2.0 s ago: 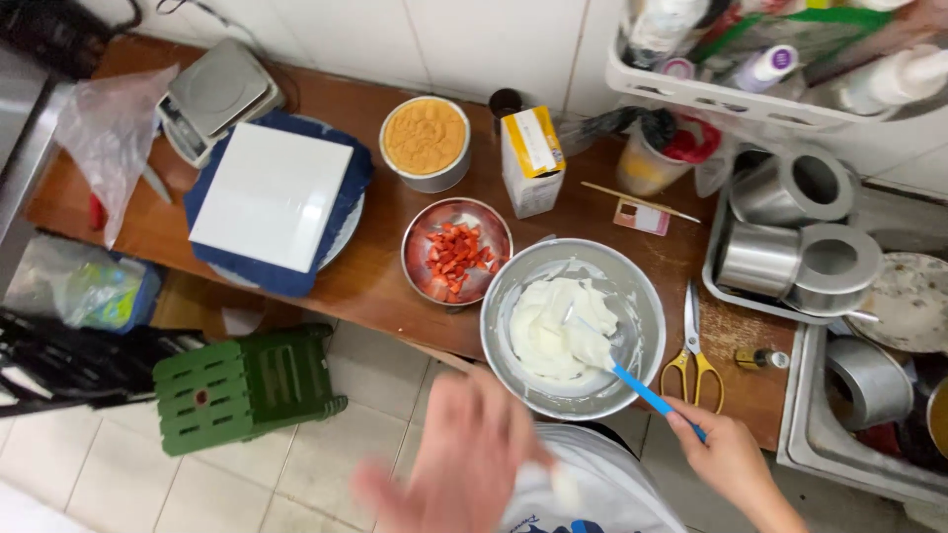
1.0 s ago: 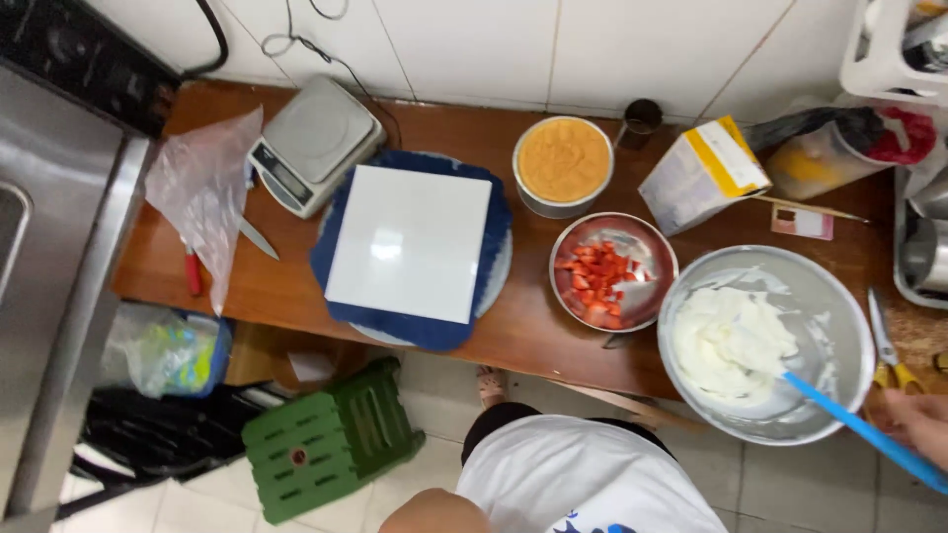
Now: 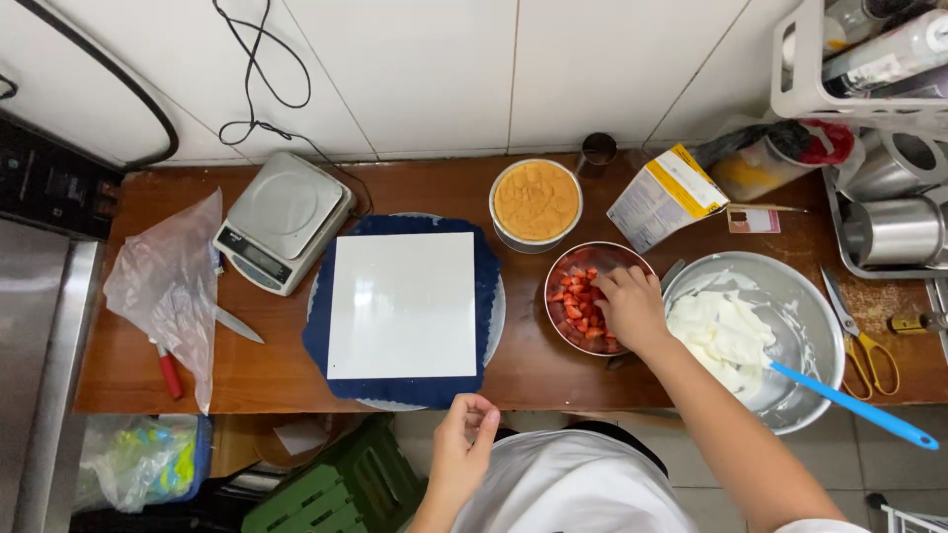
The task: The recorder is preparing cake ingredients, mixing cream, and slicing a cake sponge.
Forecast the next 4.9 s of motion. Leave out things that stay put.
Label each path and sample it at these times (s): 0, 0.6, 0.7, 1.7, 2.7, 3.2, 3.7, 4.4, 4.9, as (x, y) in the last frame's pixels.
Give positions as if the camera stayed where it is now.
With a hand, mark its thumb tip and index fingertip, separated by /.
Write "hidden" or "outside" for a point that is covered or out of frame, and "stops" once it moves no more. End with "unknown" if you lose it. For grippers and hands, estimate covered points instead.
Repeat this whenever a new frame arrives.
blue spatula: (815, 386) (815, 386) (815, 386) (815, 386) (869, 414) (883, 447) (886, 445) (897, 443) (875, 418)
small strawberry piece: hidden hidden hidden (607, 373) (668, 344) (692, 330) (700, 330) (714, 335) (805, 432)
left hand: (494, 418)/(492, 413) (504, 407)/(501, 403) (505, 407)/(502, 403) (606, 387)/(607, 368) (667, 356)/(667, 339) (689, 340)/(689, 324) (694, 340)/(690, 329) (704, 342)/(694, 330) (779, 424)/(757, 403)
right hand: (602, 303)/(596, 282) (580, 301)/(582, 290) (577, 302)/(580, 285) (613, 390)/(616, 375) (885, 443)/(880, 443) (895, 491)/(900, 484) (866, 494)/(881, 483) (844, 499)/(864, 490) (868, 452)/(869, 456)

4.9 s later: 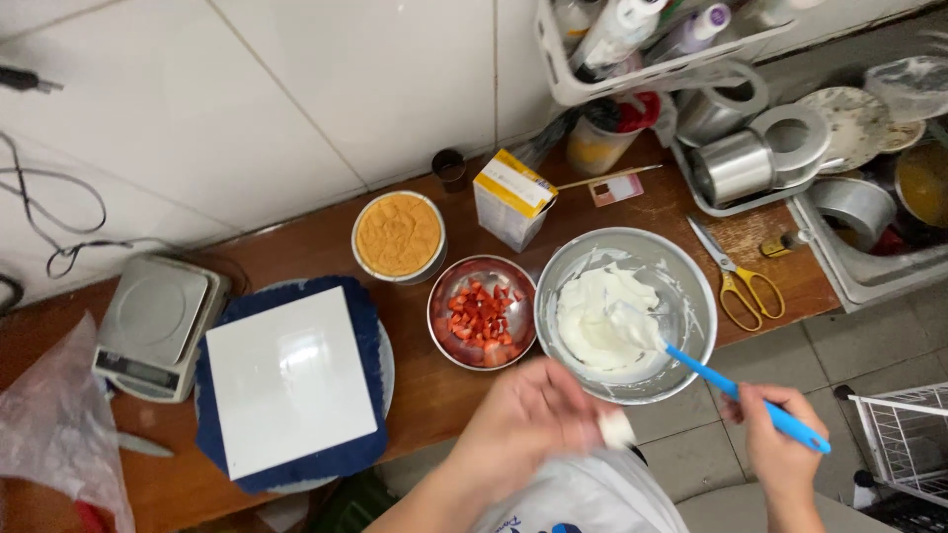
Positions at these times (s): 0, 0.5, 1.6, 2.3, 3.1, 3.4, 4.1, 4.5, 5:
blue spatula: (711, 376) (688, 362) (676, 339) stops
white square cake board: (290, 382) (290, 382) (317, 368) (311, 362) (316, 359) (316, 360) (296, 377) (293, 377) (289, 374)
dark blue cloth mat: (290, 385) (290, 385) (318, 376) (309, 372) (317, 365) (317, 367) (311, 378) (293, 385) (290, 381)
round cake turntable: (298, 386) (298, 386) (323, 375) (314, 372) (317, 369) (316, 369) (313, 382) (294, 390) (288, 384)
left hand: (589, 429)/(572, 411) (536, 497)/(521, 480) (255, 470)/(236, 474) (249, 476)/(254, 466) (297, 467)/(284, 451) (258, 477)/(236, 466) (308, 438)/(295, 429) (306, 440)/(292, 426) (286, 501)/(289, 452)
right hand: (744, 395)/(746, 400) (738, 362)/(740, 362) (564, 396)/(567, 384) (368, 469)/(359, 451) (376, 439)/(368, 429) (387, 432)/(381, 421) (421, 416)/(426, 419) (445, 407)/(446, 400) (378, 424)/(363, 382)

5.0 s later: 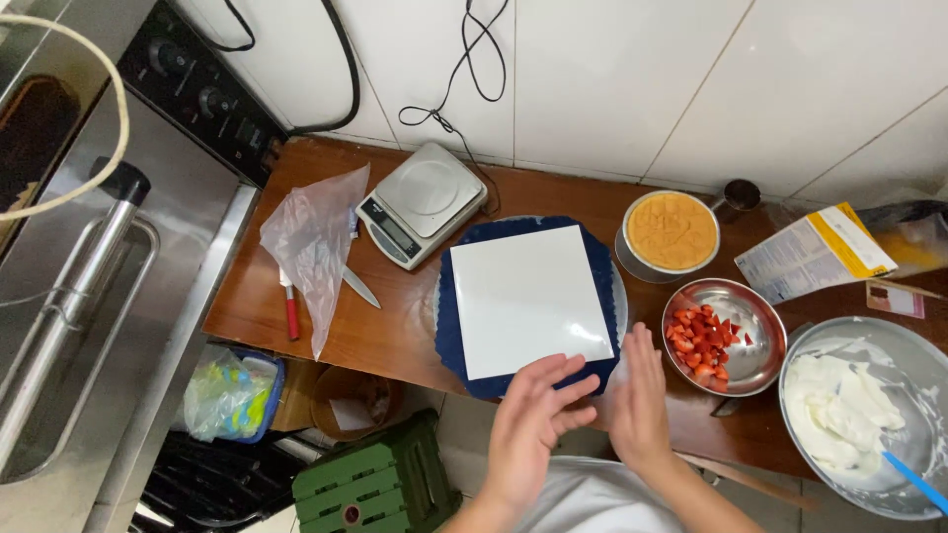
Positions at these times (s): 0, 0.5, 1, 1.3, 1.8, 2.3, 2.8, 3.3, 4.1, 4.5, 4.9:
round metal pan with sponge cake: (668, 235) (668, 235) (668, 235) (668, 235) (668, 235) (667, 221) (717, 246) (599, 383) (642, 385) (639, 375) (642, 394)
white square cake board: (530, 301) (530, 301) (518, 297) (515, 294) (519, 296) (528, 279) (524, 241) (538, 239) stops
dark blue cloth mat: (527, 306) (527, 306) (514, 303) (517, 303) (526, 304) (528, 284) (525, 241) (532, 243) stops
round cake turntable: (530, 309) (530, 309) (517, 305) (518, 305) (524, 307) (528, 290) (524, 251) (534, 249) stops
wooden-handled palette knife: (757, 378) (757, 378) (757, 378) (757, 378) (757, 378) (757, 378) (757, 378) (757, 378) (738, 449) outside (859, 433)
left hand: (559, 401)/(570, 363) (571, 425)/(572, 408) (499, 392)/(503, 391) (483, 388)/(482, 382) (473, 374)/(479, 366) (492, 355)/(488, 338) (469, 318)/(479, 317) (548, 382)/(555, 377) (587, 451)/(634, 354) (629, 441)/(629, 338) (581, 437)/(660, 359)
right hand: (615, 385)/(614, 342) (686, 409)/(649, 403) (711, 429)/(687, 425) (709, 431)/(692, 432) (682, 344)/(659, 343) (669, 260)/(674, 254) (731, 314)/(717, 308) (722, 460)/(710, 451) (709, 473)/(721, 482) outside (924, 482)/(813, 451)

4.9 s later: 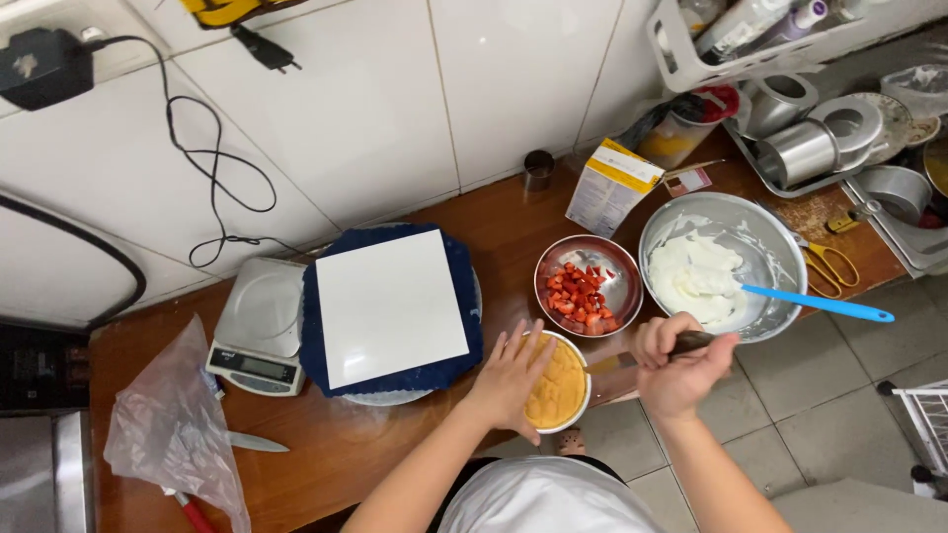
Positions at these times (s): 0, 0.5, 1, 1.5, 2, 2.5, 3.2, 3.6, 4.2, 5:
wooden-handled palette knife: (656, 351) (603, 357) (591, 370) (580, 374) (583, 370) (580, 385) (589, 380) (585, 384) (577, 389) (584, 385)
left hand: (533, 443)/(550, 337) (565, 450)/(542, 341) (561, 446)/(539, 339) (574, 429)/(513, 343) (551, 453)/(551, 341) (579, 433)/(526, 347) (562, 450)/(542, 337) (577, 436)/(528, 343) (566, 436)/(537, 333) (555, 439)/(544, 337)
right hand: (735, 337)/(669, 356) (650, 359)/(617, 368) (628, 367)/(611, 384) (626, 374)/(607, 387) (625, 354)/(607, 373) (625, 376)/(606, 392) (643, 371)/(623, 387) (634, 361)/(609, 387) (635, 361)/(604, 391) (646, 360)/(614, 392)

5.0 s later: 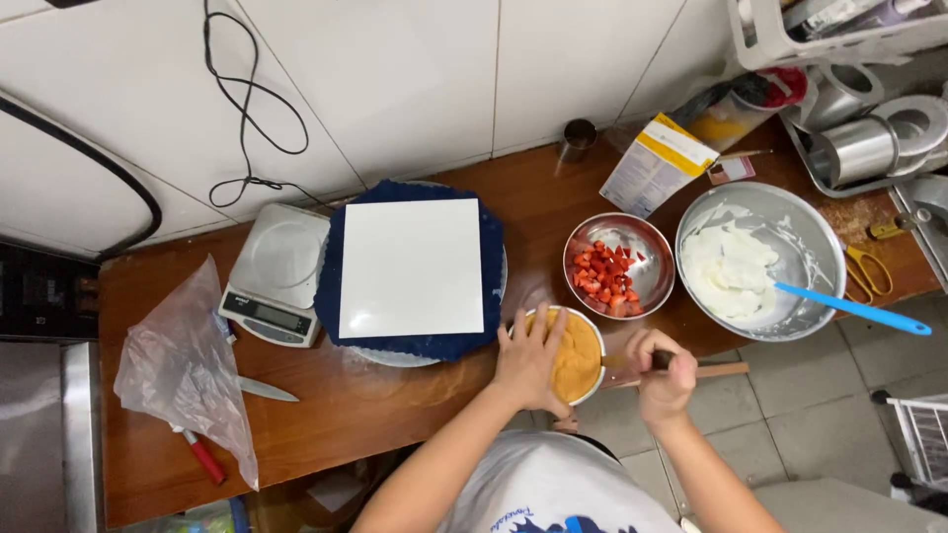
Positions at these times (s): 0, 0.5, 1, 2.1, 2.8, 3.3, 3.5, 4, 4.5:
round metal pan with sponge cake: (561, 357) (561, 364) (566, 373) (572, 355) (572, 362) (557, 358) (552, 359) (553, 368) (562, 387)
wooden-handled palette knife: (635, 360) (622, 360) (624, 379) (634, 383) (631, 379) (721, 399) (732, 384) (672, 351) (672, 351)
left hand: (563, 417)/(563, 314) (579, 440)/(556, 328) (571, 428)/(552, 323) (578, 414)/(550, 311) (555, 417)/(585, 315) (587, 413)/(529, 320) (535, 379)/(503, 356) (517, 394)/(499, 398) (510, 411)/(516, 375)
right hand: (677, 346)/(635, 376) (648, 352)/(625, 370) (649, 373)/(625, 387) (659, 371)/(635, 386) (654, 364)/(631, 383) (821, 443)/(733, 427) (837, 424)/(779, 411) (647, 366)/(624, 374) (626, 388)/(593, 379)

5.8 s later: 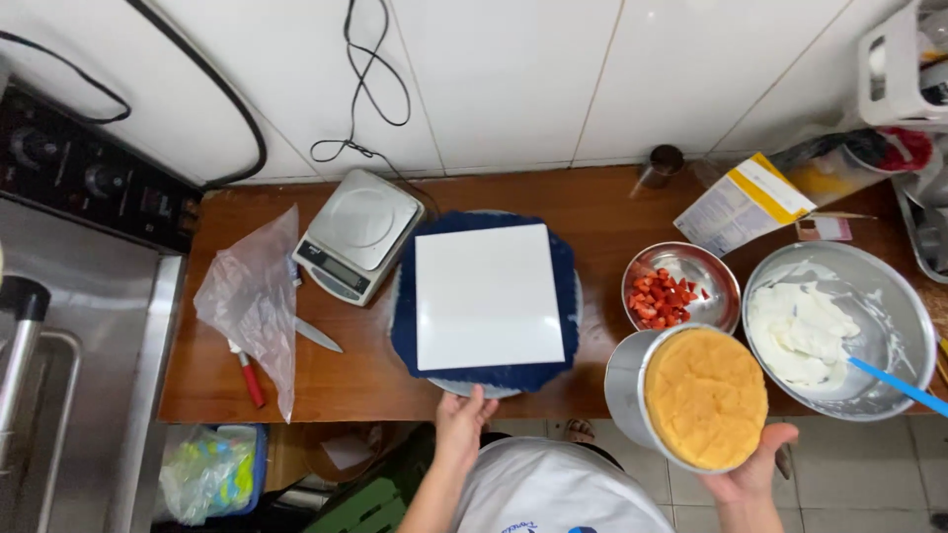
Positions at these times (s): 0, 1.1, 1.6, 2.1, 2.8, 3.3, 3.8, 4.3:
round metal pan with sponge cake: (689, 397) (505, 304) (514, 295) (511, 299) (513, 300) (513, 298) (505, 291) (503, 293)
white square cake board: (487, 296) (498, 316) stops
dark blue cloth mat: (484, 302) (497, 320) stops
left hand: (476, 390)/(476, 380) (469, 292)/(454, 289) (481, 285)/(465, 290) (478, 290)/(461, 293) (492, 299)/(457, 274) (492, 297)/(456, 268) (508, 278)/(511, 288) (517, 284)/(516, 296)
right hand: (790, 435)/(718, 379) (556, 322)/(558, 255) (562, 269)/(559, 291) (542, 273)/(558, 288) (533, 301)/(561, 286) (532, 297)/(560, 278) (533, 284)/(551, 266) (531, 282)/(539, 263)

